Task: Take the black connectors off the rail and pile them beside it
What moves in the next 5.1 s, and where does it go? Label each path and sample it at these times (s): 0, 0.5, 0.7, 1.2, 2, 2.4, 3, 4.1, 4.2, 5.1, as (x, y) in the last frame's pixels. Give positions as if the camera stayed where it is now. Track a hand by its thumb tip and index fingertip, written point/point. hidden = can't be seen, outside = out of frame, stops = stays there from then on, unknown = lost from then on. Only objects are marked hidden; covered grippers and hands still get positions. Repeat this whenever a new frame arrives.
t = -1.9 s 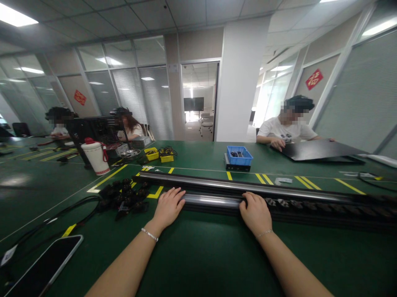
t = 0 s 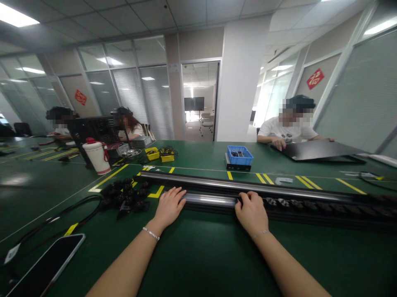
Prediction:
black connector with metal face: (239, 199) (236, 199) (234, 200) (232, 200) (228, 199) (224, 198) (220, 198) (212, 197) (211, 197) (208, 196)
left hand: (184, 199)/(186, 192) (184, 199)/(186, 191) (184, 199)/(186, 192) (184, 199)/(186, 192) (184, 199)/(186, 192) (184, 199)/(185, 192) (183, 199)/(186, 192) (204, 218)/(212, 202) (207, 219)/(213, 200) (218, 217)/(214, 199)
right hand: (241, 202)/(240, 195) (237, 203)/(235, 193) (236, 204)/(235, 196) (235, 205)/(233, 200) (233, 208)/(228, 201) (230, 208)/(224, 200) (227, 211)/(221, 201) (225, 217)/(216, 208) (225, 217)/(216, 209) (226, 211)/(221, 198)

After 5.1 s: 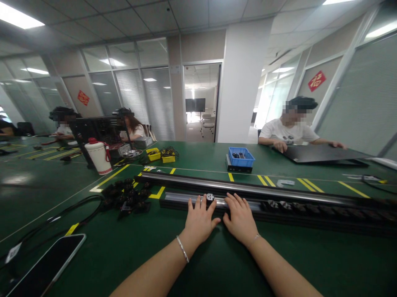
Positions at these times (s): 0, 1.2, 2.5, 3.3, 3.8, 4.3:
black connector with metal face: (210, 198) (203, 197) (198, 196) (192, 196) (190, 196) (186, 195)
left hand: (220, 219)/(216, 201) (212, 218)/(210, 198) (204, 215)/(204, 197) (199, 215)/(198, 196) (195, 215)/(197, 197) (190, 216)/(192, 196)

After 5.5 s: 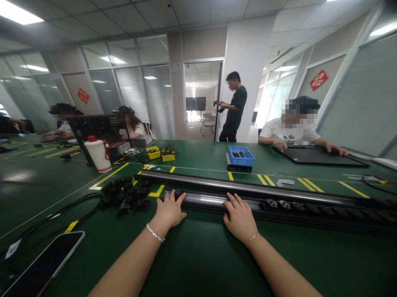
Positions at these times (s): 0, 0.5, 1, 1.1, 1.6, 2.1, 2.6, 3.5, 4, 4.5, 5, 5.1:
black connector with metal face: (178, 193) (175, 193) (173, 192) (172, 193) (168, 192) (165, 192) (164, 192) (161, 191) (160, 192) (158, 190) hidden hidden
left hand: (185, 213)/(184, 193) (184, 213)/(181, 193) (182, 211)/(178, 192) (181, 210)/(177, 192) (178, 208)/(174, 191) (175, 206)/(170, 191) (175, 206)/(170, 191) (173, 204)/(168, 190) (172, 203)/(167, 190) (170, 194)/(166, 192) (168, 195)/(163, 191) (168, 195)/(162, 191)

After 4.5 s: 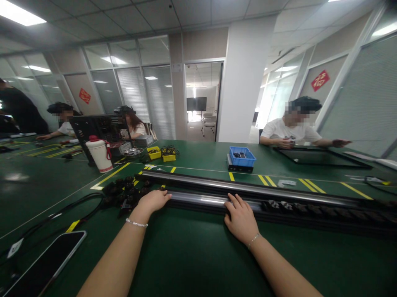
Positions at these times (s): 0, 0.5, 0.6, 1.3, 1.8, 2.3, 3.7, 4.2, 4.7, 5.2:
black connector with metal face: (272, 205) (272, 205) (272, 205) (272, 205) (272, 205) (272, 205) (253, 202) (251, 202) (248, 202) (246, 201)
left hand: (171, 194)/(167, 193) (169, 195)/(164, 192) (169, 195)/(163, 192) (170, 198)/(162, 195) (168, 194)/(160, 195) (156, 191)/(157, 191) (194, 202)/(194, 192) stops
right hand: (229, 213)/(224, 206) (229, 214)/(224, 206) (229, 213)/(224, 206) (229, 214)/(224, 205) (229, 214)/(224, 206) (229, 214)/(224, 206) (252, 203)/(253, 197) (252, 202)/(250, 198) (249, 202)/(246, 198) (248, 203)/(245, 196)

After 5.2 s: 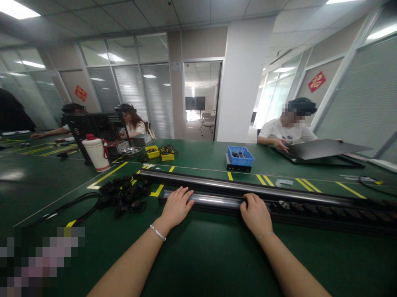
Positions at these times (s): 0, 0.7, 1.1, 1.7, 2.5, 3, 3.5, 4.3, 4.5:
black connector with metal face: (244, 200) (238, 200) (238, 200) (236, 200) (229, 200) (224, 199) (220, 198) (216, 198) (213, 198)
right hand: (246, 202)/(243, 196) (238, 204)/(235, 196) (239, 203)/(237, 196) (238, 203)/(236, 194) (233, 208)/(227, 199) (230, 213)/(222, 200) (228, 216)/(219, 201) (225, 220)/(214, 198) (222, 218)/(214, 199)

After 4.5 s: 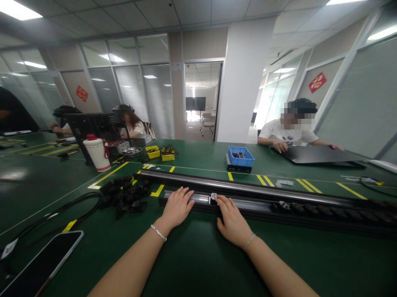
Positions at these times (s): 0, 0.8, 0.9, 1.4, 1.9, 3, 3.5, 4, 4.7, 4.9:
black connector with metal face: (213, 198) (206, 197) (206, 197) (206, 196) (202, 195) (195, 195) (189, 195) (183, 194) (178, 193) (177, 194)
left hand: (193, 201)/(193, 192) (192, 200)/(192, 189) (194, 202)/(195, 188) (212, 216)/(213, 198) (209, 214)/(208, 198) (200, 221)/(200, 198) (195, 219)/(194, 197) (192, 215)/(188, 196) (188, 212)/(183, 195) (187, 212)/(181, 196)

